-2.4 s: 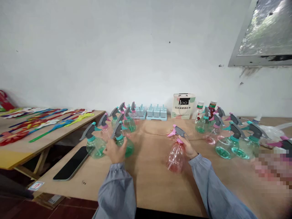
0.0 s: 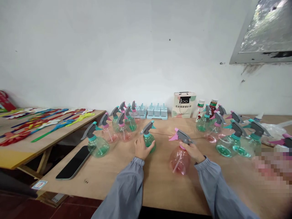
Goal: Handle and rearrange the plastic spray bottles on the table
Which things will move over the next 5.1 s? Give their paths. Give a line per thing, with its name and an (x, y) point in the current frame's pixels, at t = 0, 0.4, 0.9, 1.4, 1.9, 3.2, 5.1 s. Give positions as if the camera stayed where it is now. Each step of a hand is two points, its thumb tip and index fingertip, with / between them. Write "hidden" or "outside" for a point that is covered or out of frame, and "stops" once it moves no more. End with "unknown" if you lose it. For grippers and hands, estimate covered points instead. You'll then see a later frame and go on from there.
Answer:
pink spray bottle: hidden (230, 164) (251, 163) stops
green spray bottle: (149, 141) (148, 139) (149, 140) (151, 141) (165, 145) (169, 143) (172, 142)
pink spray bottle: (124, 131) (124, 131) (124, 131) (124, 131) (124, 131) (144, 135) (144, 135)
left hand: (153, 140)/(145, 133) (152, 140)/(145, 133) (152, 140)/(144, 133) (151, 142)/(147, 134) (162, 148)/(159, 137) (148, 137)/(140, 132) (149, 137)/(142, 131)

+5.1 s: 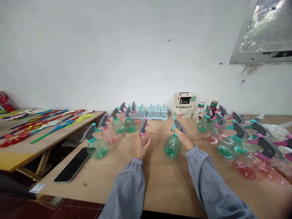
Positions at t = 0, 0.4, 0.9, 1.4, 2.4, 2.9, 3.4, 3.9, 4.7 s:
green spray bottle: (173, 144) (186, 137) (188, 134) (189, 121) stops
pink spray bottle: (144, 136) (144, 136) (144, 136) (145, 136) (157, 139) (170, 147) (173, 151) (177, 156) (175, 161)
green spray bottle: (130, 123) (130, 123) (130, 123) (130, 123) (130, 123) (130, 123) (138, 131) (147, 139) (148, 140)
left hand: (149, 138)/(143, 133) (149, 138)/(143, 133) (149, 138)/(143, 133) (149, 138)/(144, 134) (159, 146)/(155, 134) (148, 136)/(142, 127) unknown
right hand: (172, 128)/(171, 129) (183, 124)/(185, 122) (182, 137)/(195, 132) (184, 124)/(194, 124) (183, 130)/(186, 128) (167, 139)/(173, 128) (169, 141)/(172, 131) (181, 135)/(174, 136) (178, 140)/(173, 139)

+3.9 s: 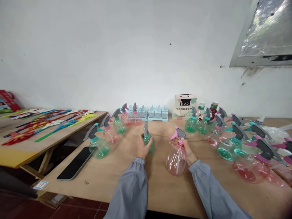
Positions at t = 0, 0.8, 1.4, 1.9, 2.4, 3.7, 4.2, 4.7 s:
pink spray bottle: (176, 157) (174, 161) (173, 159) (178, 143) (199, 138) (197, 132) stops
green spray bottle: (148, 140) (148, 140) (148, 140) (148, 140) (148, 140) (168, 149) stops
left hand: (151, 138)/(146, 135) (151, 138)/(147, 135) (151, 138)/(147, 134) (151, 138)/(147, 134) (151, 138)/(147, 134) (153, 134)/(154, 131) unknown
right hand: (181, 136)/(174, 137) (177, 141)/(172, 140) (177, 141)/(171, 139) (184, 133)/(183, 133) (197, 134)/(206, 130) (169, 141)/(174, 130) (175, 142)/(175, 132) (171, 144)/(176, 132)

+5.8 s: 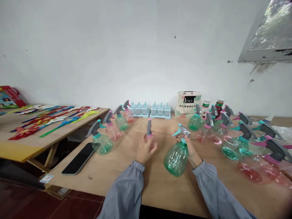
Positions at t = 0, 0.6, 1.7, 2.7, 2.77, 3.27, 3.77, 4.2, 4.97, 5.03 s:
green spray bottle: (177, 155) (176, 155) (180, 149) (210, 142) stops
pink spray bottle: (150, 140) (150, 140) (149, 139) (149, 139) (149, 139) (168, 146) (175, 150) (180, 158) (180, 162) (180, 162)
green spray bottle: (101, 142) (101, 142) (101, 142) (101, 142) (101, 142) (101, 142) (101, 142) (119, 139) (150, 137) (150, 136)
left hand: (155, 143)/(154, 135) (155, 143)/(154, 136) (155, 143)/(154, 136) (154, 143)/(154, 136) (154, 144)/(154, 136) (170, 162)/(175, 149) (115, 135)/(97, 132) (125, 134)/(113, 136) (155, 142)/(145, 132) (155, 142)/(145, 132)
right hand: (182, 134)/(176, 133) (180, 135)/(176, 135) (186, 134)/(184, 134) (210, 131)/(215, 130) (211, 132)/(220, 128) (166, 144)/(176, 128) (169, 142)/(171, 130) (179, 140)/(173, 138) (185, 138)/(172, 136) (185, 137)/(172, 136)

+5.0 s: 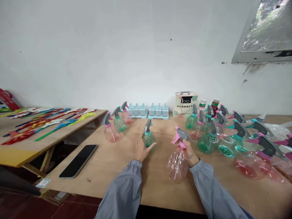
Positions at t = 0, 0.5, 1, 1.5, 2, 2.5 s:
pink spray bottle: (178, 161) (179, 161) (176, 156) (177, 153) (224, 164) (223, 159)
right hand: (182, 137)/(170, 136) (184, 135)/(172, 134) (181, 138)/(172, 135) (185, 143)/(181, 142) (228, 156)/(228, 150) (217, 160)/(215, 154)

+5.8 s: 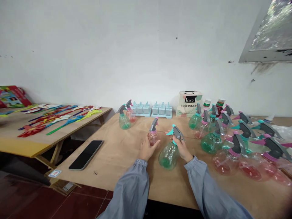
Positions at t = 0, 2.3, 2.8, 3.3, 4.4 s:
green spray bottle: (169, 152) (181, 118) stops
pink spray bottle: hidden (163, 142) (170, 146) (172, 147) (174, 146)
green spray bottle: (124, 120) (124, 120) (124, 118) (133, 124) (153, 139)
right hand: (172, 136)/(168, 138) (165, 139)/(171, 125) (165, 140)/(170, 128) (168, 139)/(168, 129) (178, 129)/(176, 132)

